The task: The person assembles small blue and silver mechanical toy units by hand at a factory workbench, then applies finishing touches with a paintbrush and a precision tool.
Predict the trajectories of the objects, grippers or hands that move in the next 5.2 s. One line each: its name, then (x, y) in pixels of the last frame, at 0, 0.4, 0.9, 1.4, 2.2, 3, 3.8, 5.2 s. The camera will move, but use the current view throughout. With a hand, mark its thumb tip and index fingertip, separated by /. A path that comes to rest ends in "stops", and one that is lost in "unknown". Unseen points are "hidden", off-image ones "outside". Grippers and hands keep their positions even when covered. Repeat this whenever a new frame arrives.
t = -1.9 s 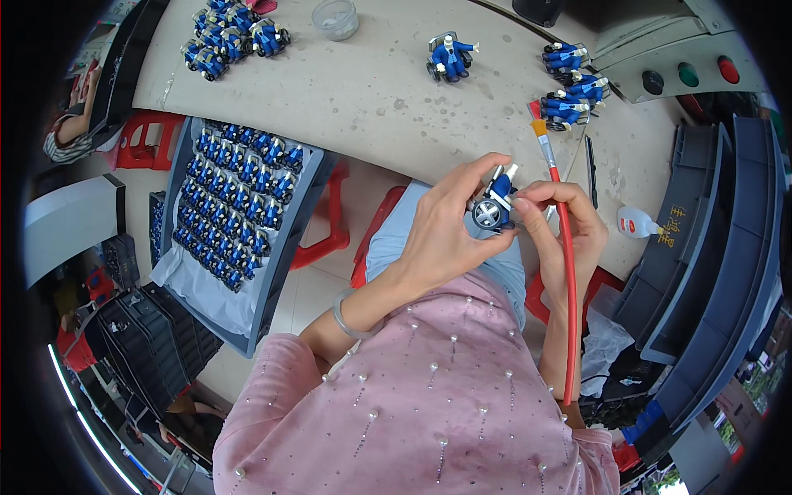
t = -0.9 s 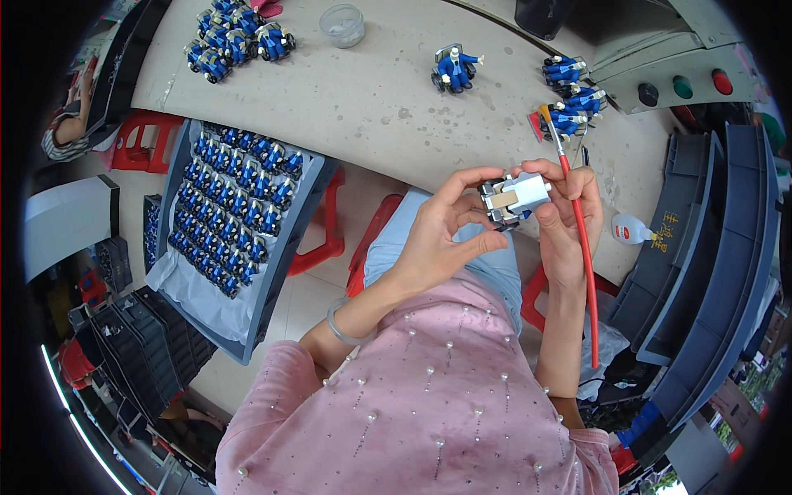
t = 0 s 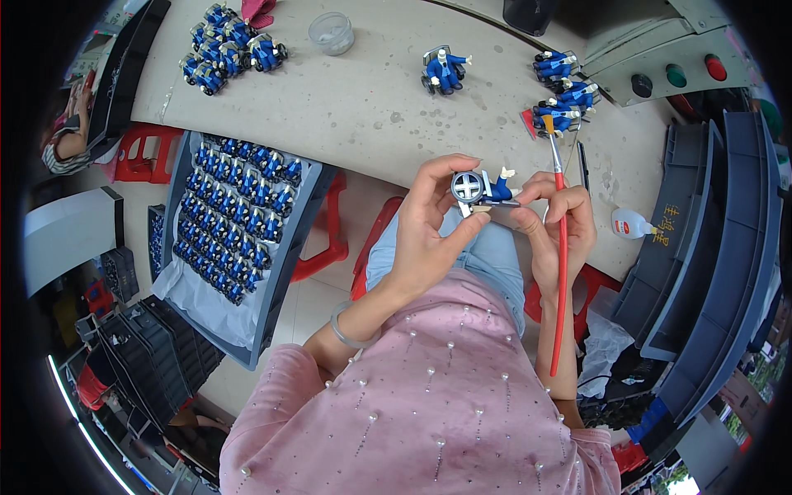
red-handled paintbrush: (563, 241) (568, 239) (569, 245) (568, 244) (556, 227) (544, 217) (566, 228) (579, 246)
blue wheelchair figure toy: (483, 192) (492, 197) (493, 212) (493, 211) (499, 207) (512, 219) (503, 209) (494, 206)
left hand: (485, 219)/(468, 161) (485, 214)/(476, 166) (464, 192)/(493, 193) (458, 190)/(492, 196) (494, 226)/(482, 194) (513, 259)/(482, 203) (507, 245)/(473, 209) (472, 207)/(484, 185)
right hand: (510, 211)/(548, 218) (519, 197)/(552, 206) (531, 192)/(544, 202) (527, 200)/(544, 204) (526, 192)/(521, 179) (520, 197)/(521, 191) (537, 186)/(526, 182) (524, 185)/(521, 166)

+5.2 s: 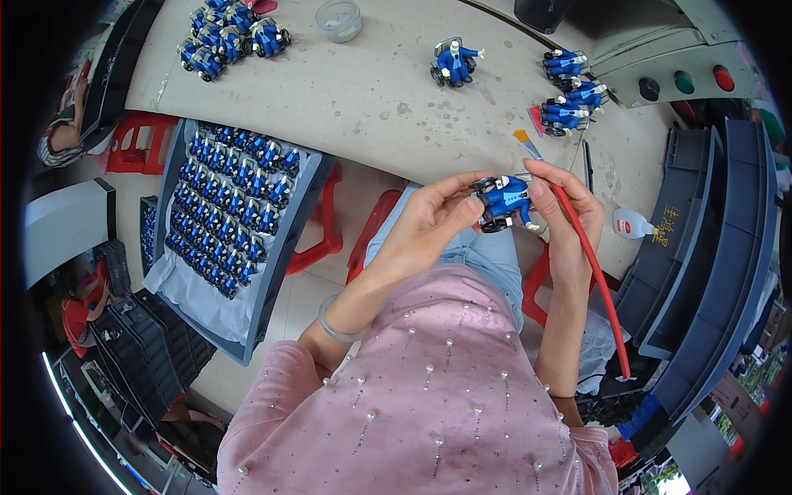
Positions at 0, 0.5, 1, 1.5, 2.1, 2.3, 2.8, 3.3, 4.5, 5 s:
red-handled paintbrush: (587, 245) (583, 247) (548, 243) (578, 173) (559, 162) (562, 165) (638, 246) (648, 288) (646, 236) (647, 256)
blue wheelchair figure toy: (502, 202) (497, 203) (467, 197) (219, 292) (243, 294) stops
blue wheelchair figure toy: (566, 116) (566, 116) (566, 116) (566, 116) hidden hidden hidden (573, 118) (513, 183) (503, 183)
left hand: (482, 202)/(492, 180) (475, 204)/(483, 181) (471, 231)/(446, 175) (232, 295)/(209, 289) (253, 300)/(233, 293) (252, 299)/(232, 298) (246, 246)/(220, 232) (560, 146)/(576, 85) (522, 202)/(518, 166) (518, 212)/(513, 176)
right hand: (534, 182)/(531, 163) (528, 181)/(528, 160) (492, 177)/(495, 154) (529, 128)/(512, 111) (507, 123)/(495, 109) (511, 126)/(500, 111) (601, 171)/(594, 149) (639, 241)/(635, 224) (583, 197)/(568, 185) (606, 215)/(593, 202)

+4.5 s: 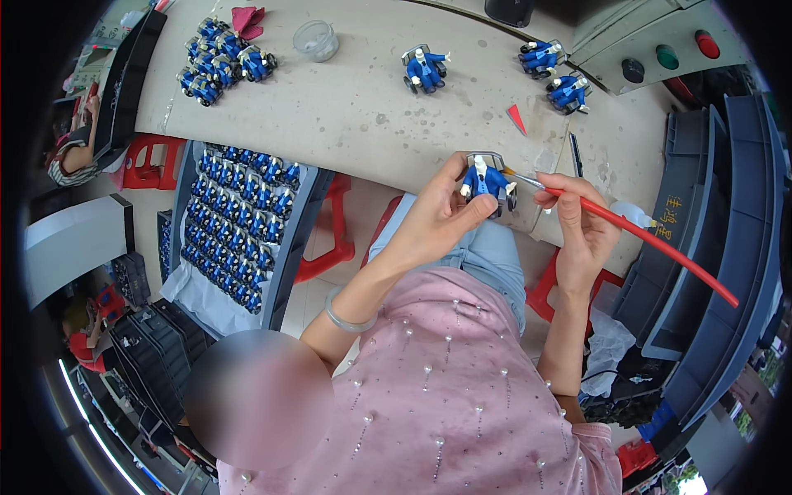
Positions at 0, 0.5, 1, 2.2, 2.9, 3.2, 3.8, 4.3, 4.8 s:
red-handled paintbrush: (631, 228) (631, 250) (554, 251) (567, 252) (613, 223) (641, 211) (626, 212) (555, 259) (556, 257)
blue wheelchair figure toy: (486, 182) (476, 184) (479, 190) (480, 190) (455, 192) (450, 186) (476, 187) (475, 201) (467, 206)
left hand: (495, 201)/(494, 165) (495, 212)/(491, 175) (486, 199)/(494, 183) (476, 215)/(480, 152) (414, 172)/(487, 179) (409, 170)/(490, 180) (489, 229)/(468, 147) (490, 234)/(477, 160) (481, 232)/(476, 163)
right hand: (557, 191)/(543, 179) (581, 209)/(568, 195) (512, 189)/(526, 173) (526, 181)/(538, 166) (557, 201)/(519, 195) (617, 199)/(572, 203) (539, 199)/(522, 201) (514, 194)/(517, 186) (506, 201)/(510, 194)

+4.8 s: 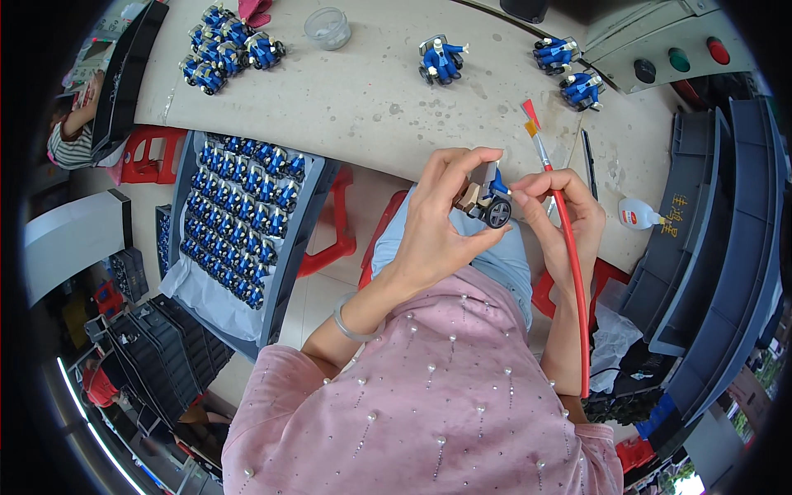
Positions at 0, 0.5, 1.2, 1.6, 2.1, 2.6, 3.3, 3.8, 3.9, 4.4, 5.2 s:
red-handled paintbrush: (573, 251) (640, 224) (571, 234) (567, 229) (579, 232) (567, 232) (569, 228) (590, 228) (595, 217) (571, 165) (614, 132)
blue wheelchair figure toy: (488, 198) (480, 196) (494, 204) (502, 195) (483, 179) (483, 182) (493, 194) (313, 202) (239, 236) (174, 299) (172, 276)
left hand: (497, 225)/(495, 155) (485, 219)/(491, 158) (494, 231)/(501, 161) (482, 214)/(476, 149) (486, 217)/(467, 148) (484, 218)/(469, 149) (477, 223)/(479, 158) (330, 224)/(304, 180) (277, 240)/(248, 215) (196, 290)/(180, 286) (191, 268)/(177, 271)
right hand: (523, 195)/(528, 188) (557, 202)/(541, 192) (518, 198)/(536, 176) (519, 206)/(549, 178) (526, 190)/(564, 181) (520, 184)/(555, 183) (526, 194)/(559, 190) (549, 154)/(569, 155) (555, 145)/(571, 148) (530, 126)/(535, 120) (579, 117)/(601, 121)

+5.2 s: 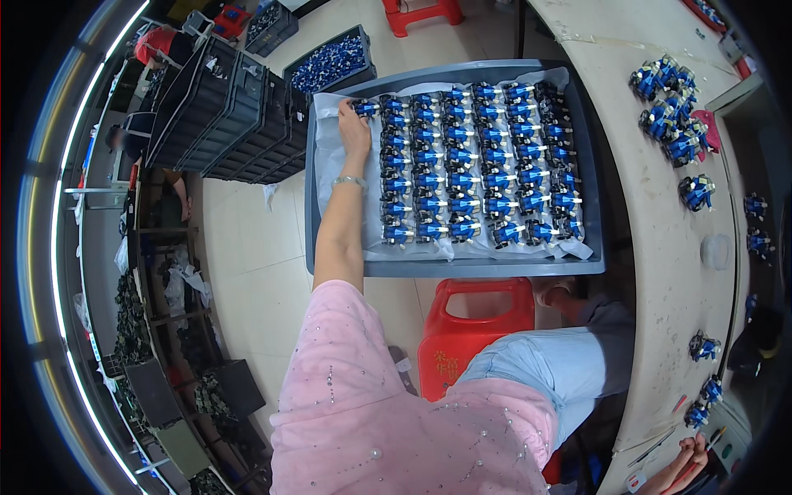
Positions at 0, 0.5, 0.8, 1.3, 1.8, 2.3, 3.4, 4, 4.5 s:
red-handled paintbrush: (693, 464) (651, 486) (666, 438) (658, 435) outside (635, 489) (638, 491) (660, 491) (635, 474)
blue wheelchair figure toy: (364, 109) (385, 121) stops
blue wheelchair figure toy: (704, 348) (704, 348) (704, 348) (685, 390) (655, 417) (652, 421) (647, 421) (650, 417) (640, 426)
left hand: (364, 117)/(351, 101) (327, 111)/(307, 100) (402, 108)/(381, 86) (644, 406)/(692, 369) (634, 445)/(673, 401) (630, 446)/(671, 404) (648, 428)/(655, 408) (635, 438)/(663, 396) (617, 437)/(660, 414)
right hand: (696, 447)/(695, 454) (688, 439)/(691, 443) (693, 400)/(703, 412) (674, 394)/(693, 405) (659, 482)/(667, 455) (659, 452)/(668, 448) (668, 455)/(678, 440) (657, 463)/(654, 452) (657, 432)/(663, 432)

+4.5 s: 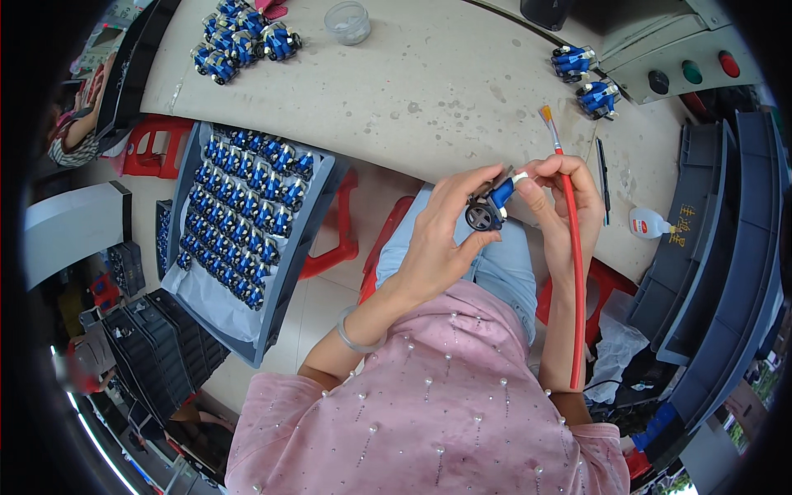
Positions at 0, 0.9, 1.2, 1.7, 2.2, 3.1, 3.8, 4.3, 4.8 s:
red-handled paintbrush: (575, 241) (594, 239) (590, 242) (588, 232) (593, 231) (581, 235) stops
left hand: (496, 236)/(492, 167) (500, 234)/(482, 164) (490, 225)/(476, 167) (493, 232)/(474, 163) (486, 231)/(477, 161) (462, 198)/(479, 167) (467, 200)/(485, 174) (480, 219)/(478, 173) (477, 243)/(484, 185)
right hand: (523, 181)/(535, 170) (541, 178)/(559, 180) (537, 178)/(550, 169) (535, 178)/(545, 161) (537, 178)/(548, 161) (526, 186)/(541, 169) (526, 180)/(538, 165) unknown

